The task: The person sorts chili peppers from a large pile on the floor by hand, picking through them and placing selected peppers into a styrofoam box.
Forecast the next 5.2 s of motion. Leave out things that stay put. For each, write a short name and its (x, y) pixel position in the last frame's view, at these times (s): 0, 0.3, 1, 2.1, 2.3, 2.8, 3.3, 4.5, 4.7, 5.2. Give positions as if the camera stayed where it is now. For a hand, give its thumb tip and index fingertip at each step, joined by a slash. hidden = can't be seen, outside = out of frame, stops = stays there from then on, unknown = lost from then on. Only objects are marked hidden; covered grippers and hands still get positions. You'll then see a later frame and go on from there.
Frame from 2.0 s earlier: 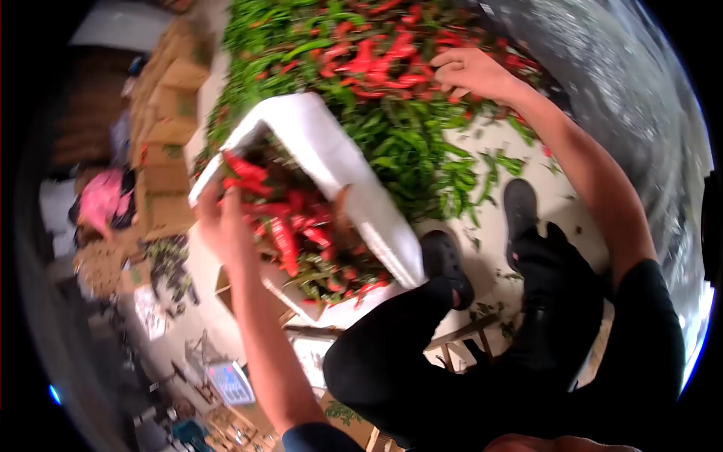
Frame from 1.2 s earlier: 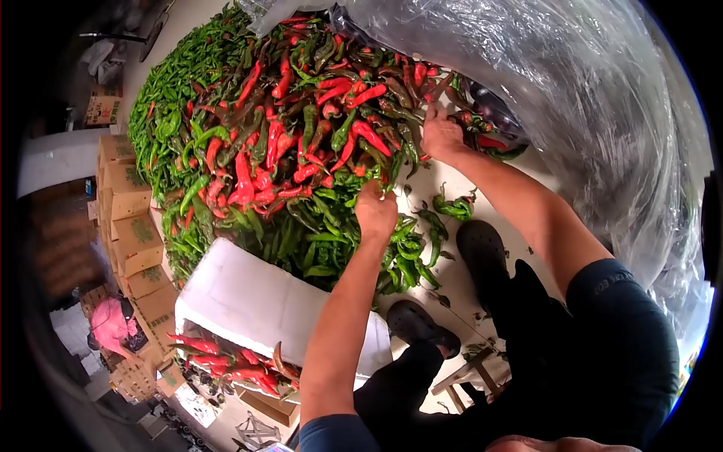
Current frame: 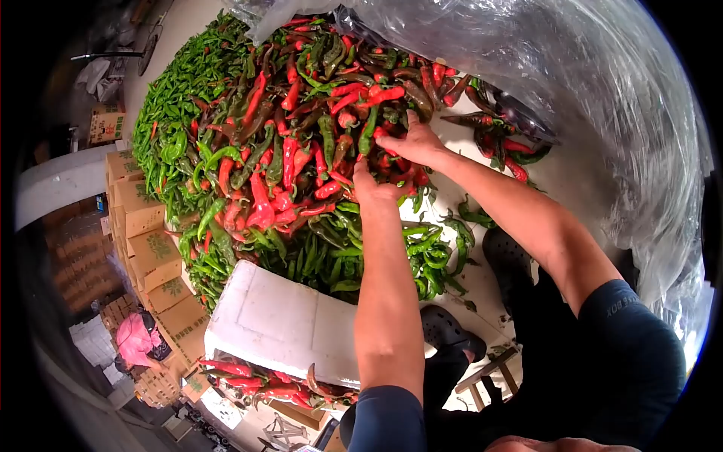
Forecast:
bunch of red and dark green chili peppers: (393, 165) (394, 163) (449, 180) (446, 236) (318, 350) (253, 402) (280, 390) stops
left hand: (357, 160)/(374, 150) (363, 158)/(383, 143) (420, 196)/(423, 175) (416, 293)/(399, 256) (294, 427)/(280, 390) (229, 445)/(226, 428) (235, 433)/(236, 422) (407, 407)/(394, 380) (406, 357)/(403, 341) (447, 309)/(443, 297)
right hand: (381, 143)/(412, 111) (391, 150)/(408, 107) (463, 186)/(442, 144) (458, 268)/(440, 233) (343, 417)/(323, 409) (266, 424)/(252, 408) (299, 419)/(297, 397) (573, 363)/(573, 358) (618, 354)/(612, 348) (507, 256)/(506, 252)

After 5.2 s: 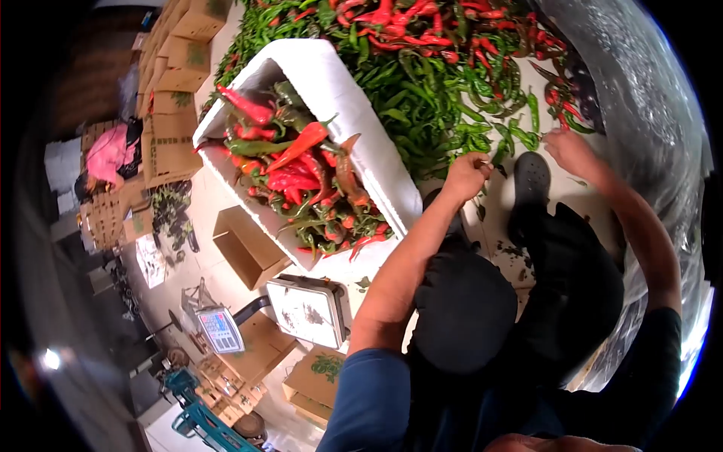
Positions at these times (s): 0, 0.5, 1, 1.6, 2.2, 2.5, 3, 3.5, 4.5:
handful of green and red chili peppers: hidden hidden (509, 77) (509, 73) (529, 86) (541, 94) (567, 107) (597, 118) (564, 105)
small handful of red and green chili peppers: hidden hidden hidden hidden (492, 79) (497, 84) (500, 80) (506, 112) (544, 86)
left hand: (488, 168)/(485, 162) (483, 159)/(481, 155) (491, 113)/(488, 110) (485, 99)/(483, 102) (496, 86)/(495, 82) (499, 86)/(489, 82) (504, 70)/(510, 74) (516, 106)/(515, 107) (550, 97)/(545, 86)
right hand: (553, 149)/(552, 148) (516, 115)/(512, 110) (533, 96)/(534, 95) (503, 70)/(511, 71) (520, 81)/(522, 85) (533, 86)/(529, 88) (555, 104)/(549, 98) (587, 114)/(591, 114) (562, 105)/(565, 104)

